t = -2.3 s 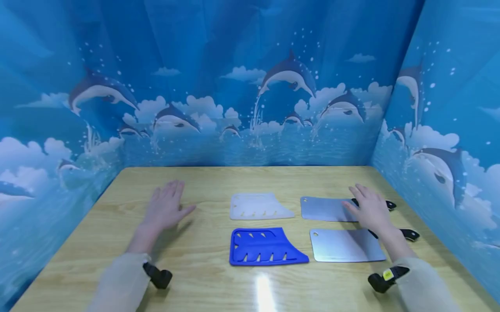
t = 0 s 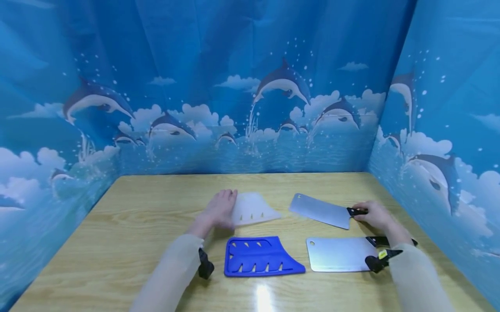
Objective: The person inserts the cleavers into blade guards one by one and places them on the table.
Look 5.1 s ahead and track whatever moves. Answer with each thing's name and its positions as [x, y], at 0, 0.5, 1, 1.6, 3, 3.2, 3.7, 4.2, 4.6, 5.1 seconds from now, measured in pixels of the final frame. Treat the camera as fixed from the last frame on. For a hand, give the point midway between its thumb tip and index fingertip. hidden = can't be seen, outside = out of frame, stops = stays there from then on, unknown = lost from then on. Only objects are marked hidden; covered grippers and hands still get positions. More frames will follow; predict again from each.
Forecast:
translucent white blade guard: [248, 209] [232, 205] [217, 209] [223, 219] [226, 224] [227, 223] [224, 225] [226, 222] [226, 221] [220, 223]
steel cleaver with black handle: [333, 213] [331, 209] [325, 207] [306, 207] [299, 206] [299, 205] [296, 206] [297, 204] [294, 207] [293, 222]
left hand: [235, 210] [216, 207] [202, 210] [205, 219] [209, 223] [208, 223] [207, 224] [209, 222] [207, 221] [202, 224]
right hand: [353, 213] [353, 209] [348, 206] [330, 204] [323, 202] [322, 202] [321, 201] [320, 201] [316, 206] [315, 217]

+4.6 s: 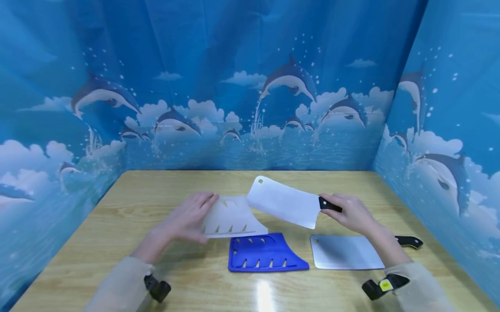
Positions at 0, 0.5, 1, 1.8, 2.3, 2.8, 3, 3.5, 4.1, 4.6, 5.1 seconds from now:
translucent white blade guard: [230, 218] [224, 219] [226, 231] [226, 231] [225, 234] [227, 234] [228, 234] [232, 234] [243, 235] [256, 233] [253, 234]
steel cleaver with black handle: [299, 205] [298, 220] [302, 234] [298, 238] [301, 241] [304, 241] [304, 241] [292, 240] [282, 239] [272, 232] [275, 234]
left hand: [212, 217] [207, 220] [208, 227] [212, 226] [212, 229] [215, 229] [215, 229] [218, 229] [229, 230] [242, 230] [236, 232]
right hand: [322, 204] [320, 215] [321, 225] [322, 232] [325, 234] [327, 234] [327, 233] [317, 233] [305, 233] [289, 226] [292, 229]

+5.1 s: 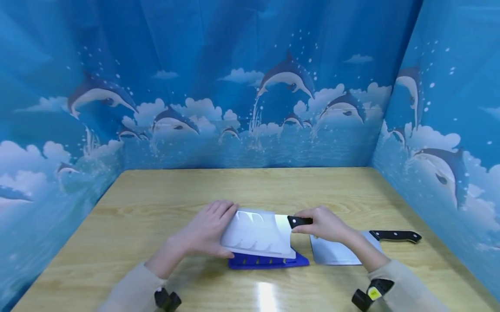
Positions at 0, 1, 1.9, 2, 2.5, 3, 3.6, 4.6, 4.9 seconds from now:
translucent white blade guard: [252, 232] [270, 200] [268, 205] [267, 205] [259, 207] stops
steel cleaver with black handle: [273, 231] [286, 199] [280, 205] [279, 205] stops
steel cleaver with black handle: [343, 253] [343, 253] [343, 253] [343, 253] [343, 253] [343, 253] [343, 253] [354, 249] [355, 248]
left hand: [235, 230] [252, 202] [254, 208] [254, 209] [251, 203] [242, 215] [256, 250] [251, 254] [248, 252]
right hand: [291, 227] [331, 193] [322, 200] [321, 200] [330, 197] [367, 209] [383, 233] [377, 237] [377, 237]

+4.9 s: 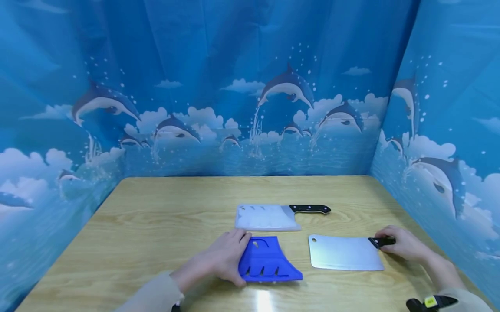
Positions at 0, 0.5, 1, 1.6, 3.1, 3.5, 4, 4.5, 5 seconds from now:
blue blade guard: [263, 260] [257, 253] [253, 251] [249, 248] [249, 237] [244, 242] [238, 251] [234, 261] [235, 264]
steel cleaver with black handle: [359, 252] [354, 248] [338, 237] [323, 225] [325, 211] [326, 225] [317, 238] [307, 247] [308, 251]
left hand: [249, 259] [243, 253] [239, 250] [235, 247] [234, 237] [230, 242] [225, 248] [221, 253] [228, 259]
right hand: [377, 245] [374, 246] [360, 241] [348, 230] [340, 225] [336, 234] [333, 244] [327, 249] [326, 254]

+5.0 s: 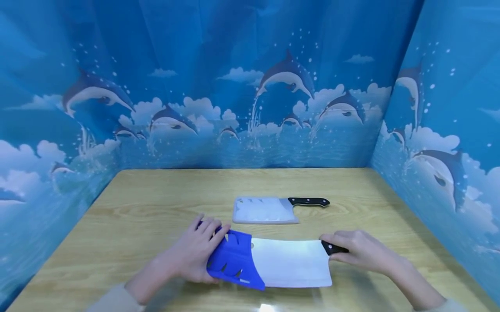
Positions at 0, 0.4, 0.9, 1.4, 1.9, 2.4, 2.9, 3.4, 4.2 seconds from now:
blue blade guard: [233, 258] [231, 259] [230, 258] [229, 255] [231, 252] [233, 250] [233, 249] [233, 247] [256, 252]
steel cleaver with black handle: [305, 261] [305, 262] [302, 259] [299, 256] [291, 252] [293, 249] [289, 249] [290, 248] [276, 248]
left hand: [225, 254] [222, 253] [222, 253] [221, 251] [221, 250] [221, 248] [222, 248] [223, 246] [247, 249]
right hand: [324, 249] [326, 250] [323, 249] [320, 245] [311, 242] [313, 239] [311, 241] [311, 240] [291, 243]

